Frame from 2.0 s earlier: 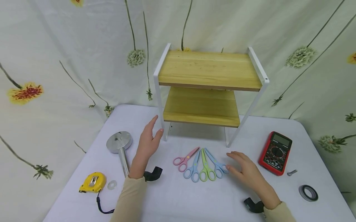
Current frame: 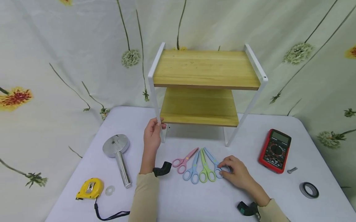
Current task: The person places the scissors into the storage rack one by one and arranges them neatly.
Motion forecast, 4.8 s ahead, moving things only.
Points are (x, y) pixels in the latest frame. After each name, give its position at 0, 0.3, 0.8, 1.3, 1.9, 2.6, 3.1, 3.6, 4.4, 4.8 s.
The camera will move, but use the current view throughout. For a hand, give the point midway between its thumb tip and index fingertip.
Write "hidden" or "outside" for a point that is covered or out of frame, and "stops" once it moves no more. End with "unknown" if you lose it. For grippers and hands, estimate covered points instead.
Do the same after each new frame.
light blue scissors: (215, 163) (215, 163) (216, 162) (226, 165) (220, 144) (198, 69) (171, 65) (167, 67) stops
right hand: (212, 170) (212, 171) (213, 170) (221, 170) (215, 153) (185, 82) (159, 73) (158, 73) (197, 128) (207, 153)

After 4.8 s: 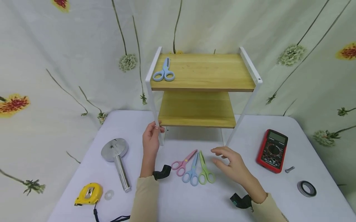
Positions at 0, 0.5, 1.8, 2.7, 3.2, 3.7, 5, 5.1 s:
light green scissors: (205, 169) (205, 169) (205, 170) (211, 171) (207, 144) (194, 76) (184, 72) (184, 71)
right hand: (205, 155) (202, 169) (202, 172) (204, 173) (199, 153) (181, 87) (175, 77) (178, 74)

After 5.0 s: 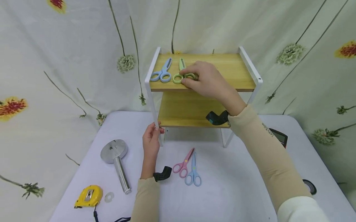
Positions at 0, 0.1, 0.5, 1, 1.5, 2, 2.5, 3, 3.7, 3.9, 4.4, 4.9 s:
light blue scissors: (194, 171) (194, 171) (194, 171) (193, 168) (197, 171) (199, 172) (200, 172) (206, 140) (205, 70) stops
right hand: (174, 77) (177, 74) (182, 135) (181, 176) (190, 179) (194, 179) (193, 181) (199, 151) (198, 70) (196, 71) (196, 108) (172, 167)

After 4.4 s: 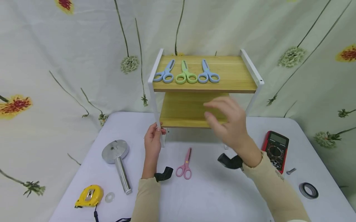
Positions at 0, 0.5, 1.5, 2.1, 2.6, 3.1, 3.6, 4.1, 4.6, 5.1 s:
pink scissors: (186, 164) (186, 162) (190, 164) (190, 159) (209, 107) (230, 65) (228, 71) stops
right hand: (199, 108) (173, 167) (184, 171) (184, 165) (203, 117) (218, 71) (218, 72) (219, 75) (218, 72) (228, 86)

